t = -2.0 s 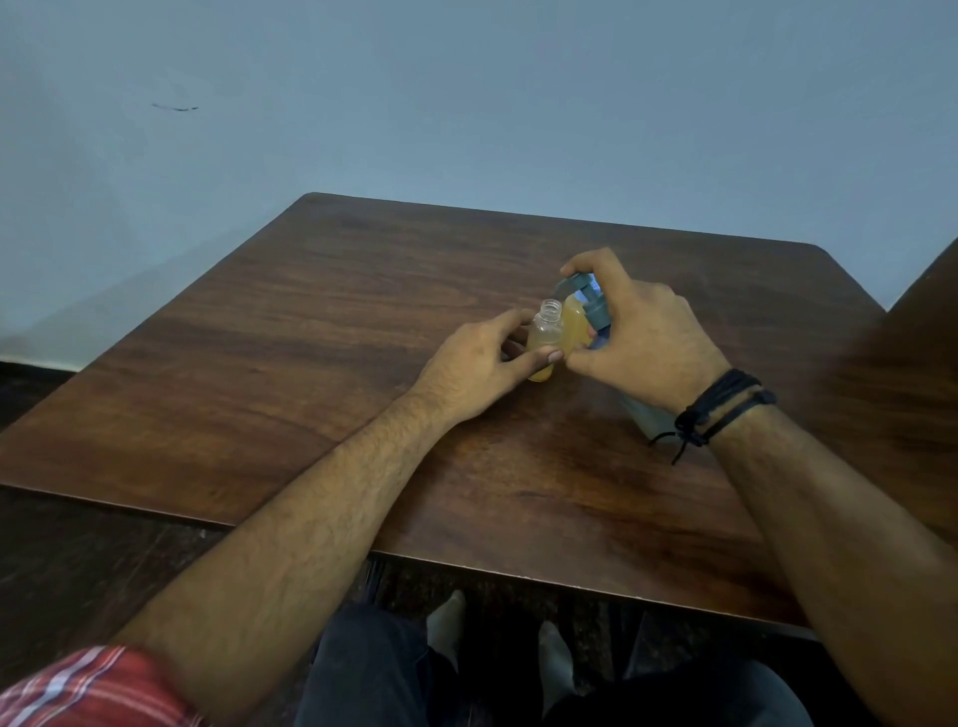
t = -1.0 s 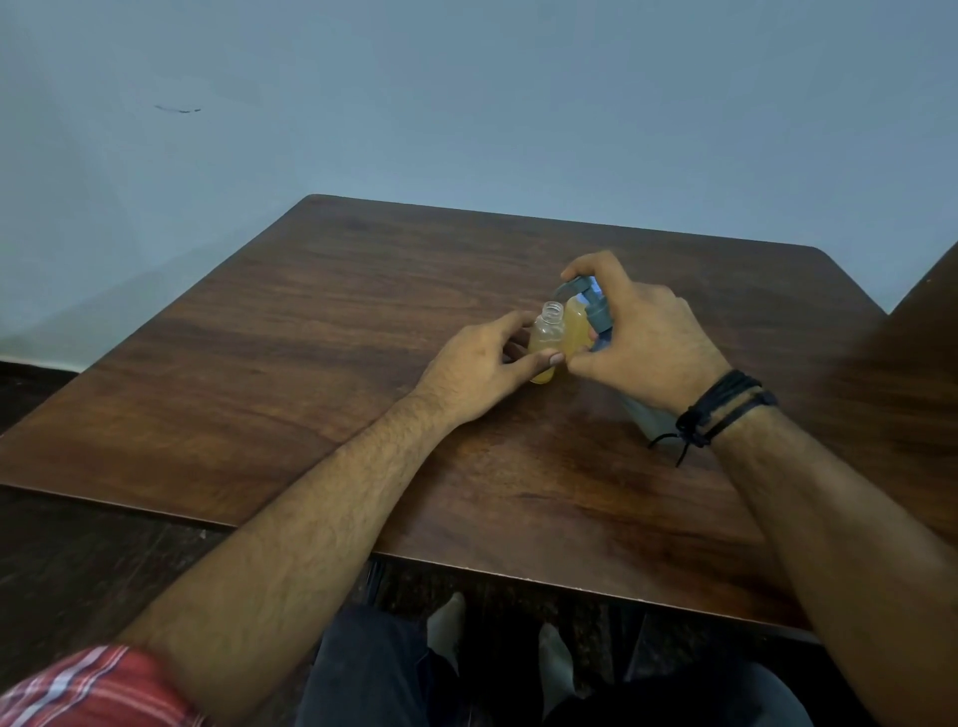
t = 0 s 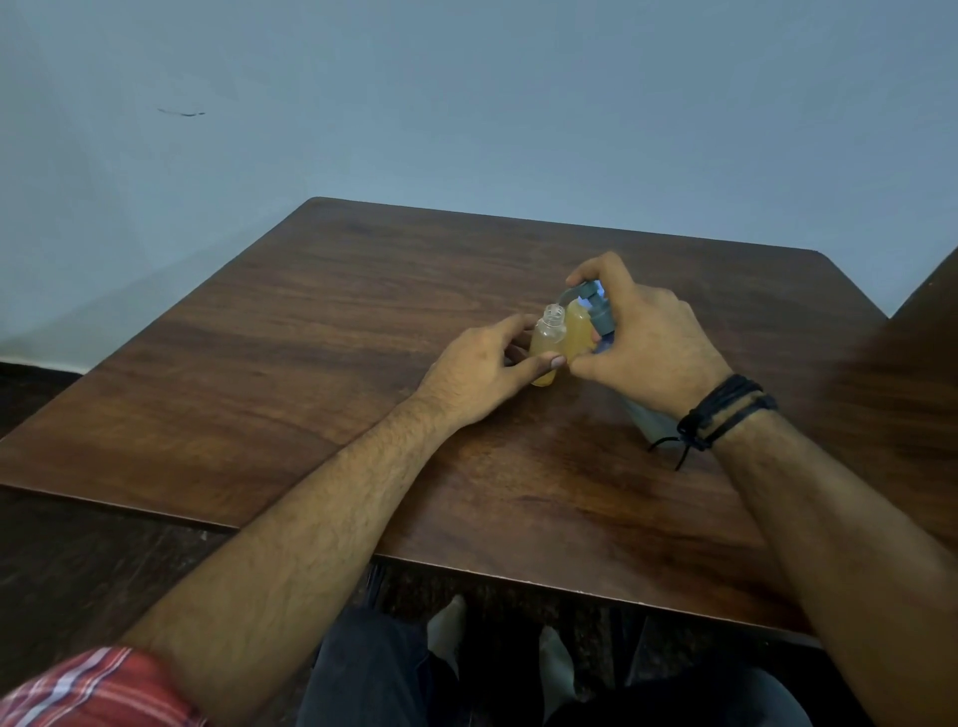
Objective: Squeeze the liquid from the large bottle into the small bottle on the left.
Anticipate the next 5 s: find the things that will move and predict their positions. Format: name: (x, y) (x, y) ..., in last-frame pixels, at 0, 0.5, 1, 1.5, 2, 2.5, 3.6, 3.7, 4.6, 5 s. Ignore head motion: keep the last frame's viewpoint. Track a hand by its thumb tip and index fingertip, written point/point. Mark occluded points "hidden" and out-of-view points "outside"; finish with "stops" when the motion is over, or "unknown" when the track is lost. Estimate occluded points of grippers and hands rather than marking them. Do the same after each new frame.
large blue pump bottle: (626, 363) (624, 363) (624, 363) (624, 363) (625, 363) (624, 363) (631, 363) (626, 363) (632, 363) (654, 354)
left hand: (559, 356)/(547, 325) (561, 353)/(550, 325) (560, 355)/(548, 324) (559, 353)/(547, 323) (562, 353)/(550, 324) (561, 353)/(548, 324) (560, 356)/(545, 320) (559, 355)/(547, 319) (559, 359)/(544, 308) (559, 361)/(546, 287)
right hand: (566, 357)/(573, 286) (559, 358)/(568, 288) (559, 360)/(570, 292) (560, 359)/(571, 292) (561, 358)/(573, 293) (559, 358)/(574, 292) (574, 351)/(576, 268) (565, 351)/(571, 271) (583, 347)/(579, 272) (602, 327)/(616, 248)

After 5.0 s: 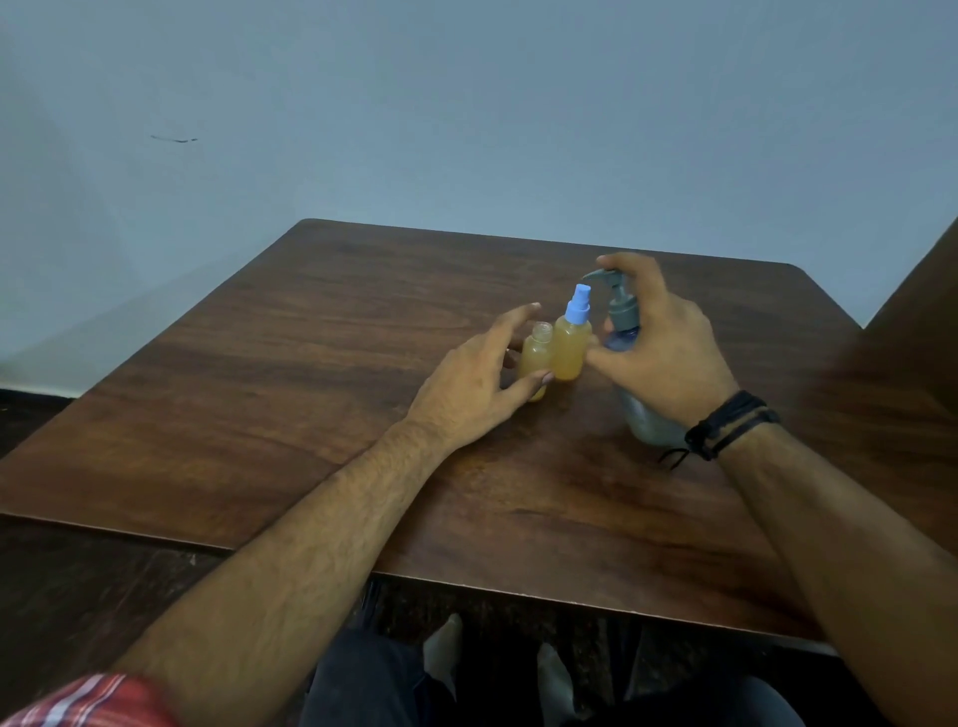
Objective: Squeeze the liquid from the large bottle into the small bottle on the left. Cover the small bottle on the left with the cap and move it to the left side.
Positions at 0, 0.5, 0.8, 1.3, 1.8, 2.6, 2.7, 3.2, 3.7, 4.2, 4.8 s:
large blue pump bottle: (639, 367) (681, 327) stops
white spray cap with dip tube: hidden hidden (492, 361) (465, 376) (450, 345) (465, 278) (468, 276) (491, 258) (533, 250) (547, 314) (549, 315)
left hand: (549, 375)/(534, 304) (544, 372)/(548, 315) (528, 355)/(510, 296) (477, 379)/(459, 358) (459, 351)/(457, 335) (487, 282)/(481, 272) (492, 278)/(486, 271) (493, 279)/(507, 270) (534, 273)/(542, 251) (560, 336)/(547, 315) (566, 342)/(548, 308)
right hand: (589, 342)/(600, 267) (650, 289)/(744, 218) (645, 296)/(745, 228) (597, 380)/(624, 328) (521, 375)/(552, 340) (523, 368)/(551, 362) stops

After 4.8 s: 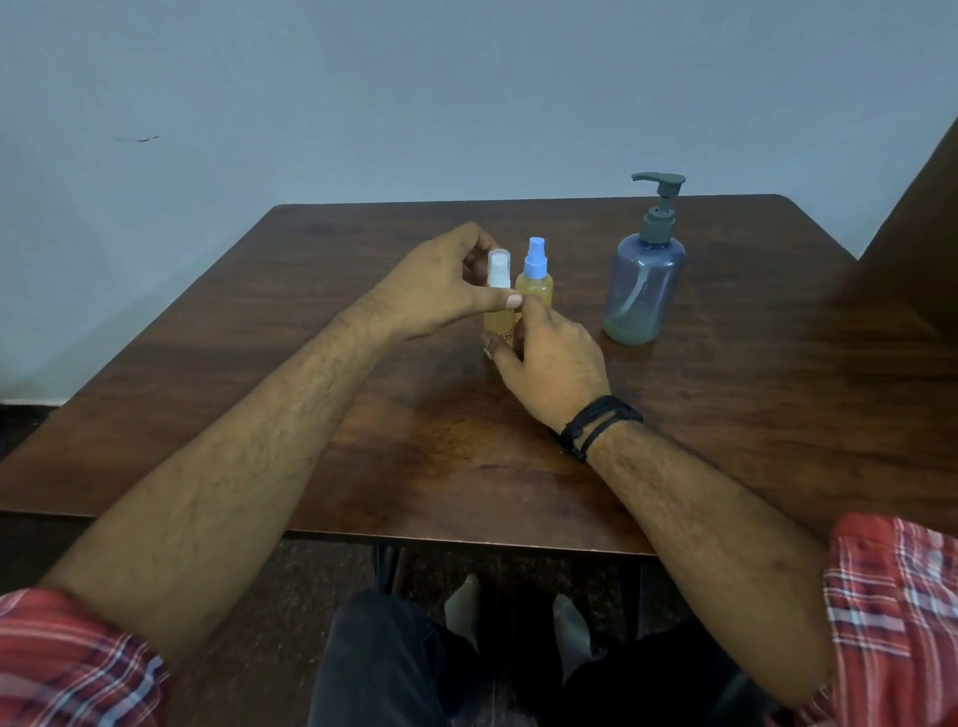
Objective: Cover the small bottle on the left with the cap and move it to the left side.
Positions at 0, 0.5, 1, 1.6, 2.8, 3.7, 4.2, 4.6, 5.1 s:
left hand: (520, 298)/(501, 265) (508, 298)/(502, 273) (506, 294)/(500, 265) (516, 297)/(499, 271) (506, 296)/(504, 267) (505, 282)/(495, 260) (503, 272)/(504, 252) (509, 324)/(504, 286) (508, 326)/(498, 288)
right hand: (483, 328)/(516, 317) (485, 330)/(514, 317) (484, 329)/(513, 311) (485, 330)/(516, 318) (486, 327)/(514, 309) (491, 331)/(515, 308) (491, 331)/(513, 310) (494, 331)/(512, 310) (509, 332)/(527, 305)

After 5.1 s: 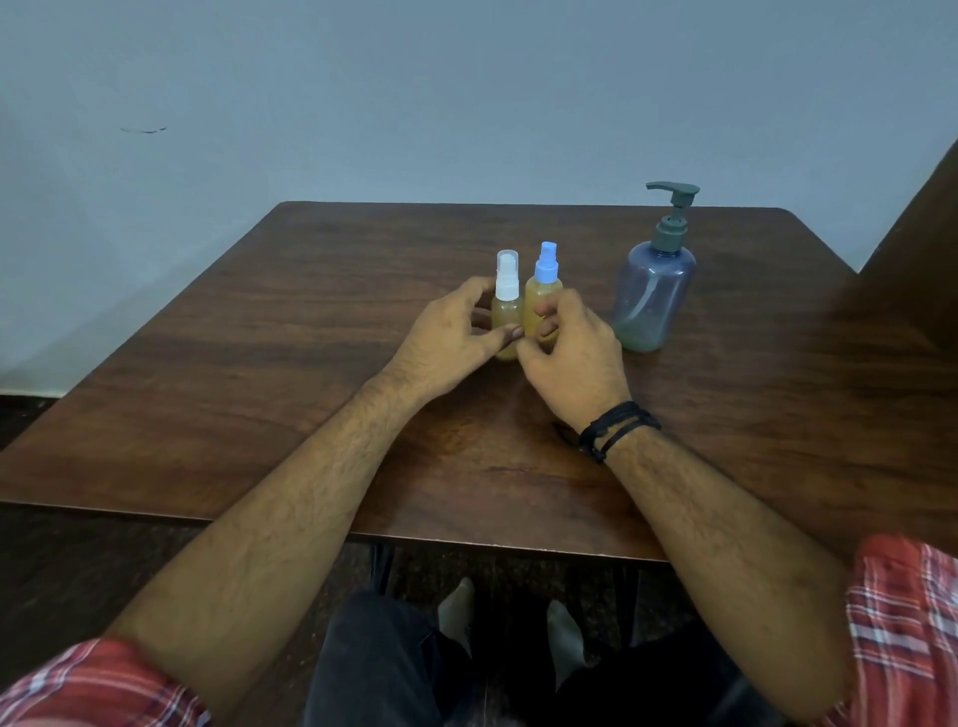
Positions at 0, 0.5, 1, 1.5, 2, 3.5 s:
large blue pump bottle: (654, 280) (654, 280) (654, 280) (654, 280) (654, 280) (632, 229)
small clear bottle with red-and-white label: (506, 324) (497, 321) (445, 275) (455, 225) (451, 215) (452, 214)
white spray cap with dip tube: (507, 276) (500, 274) (445, 232) (456, 189) (452, 178) (450, 175)
small yellow bottle with blue spray top: (543, 295) (542, 295) (505, 262) (509, 218) (521, 210) (515, 208)
left hand: (518, 329)/(508, 291) (512, 334)/(491, 312) (460, 288)/(442, 275) (467, 242)/(451, 232) (462, 234)/(440, 214) (494, 273)/(476, 276)
right hand: (519, 334)/(537, 309) (529, 318)/(561, 284) (497, 283)/(527, 261) (499, 238)/(527, 221) (509, 229)/(540, 214) (601, 272)/(650, 249)

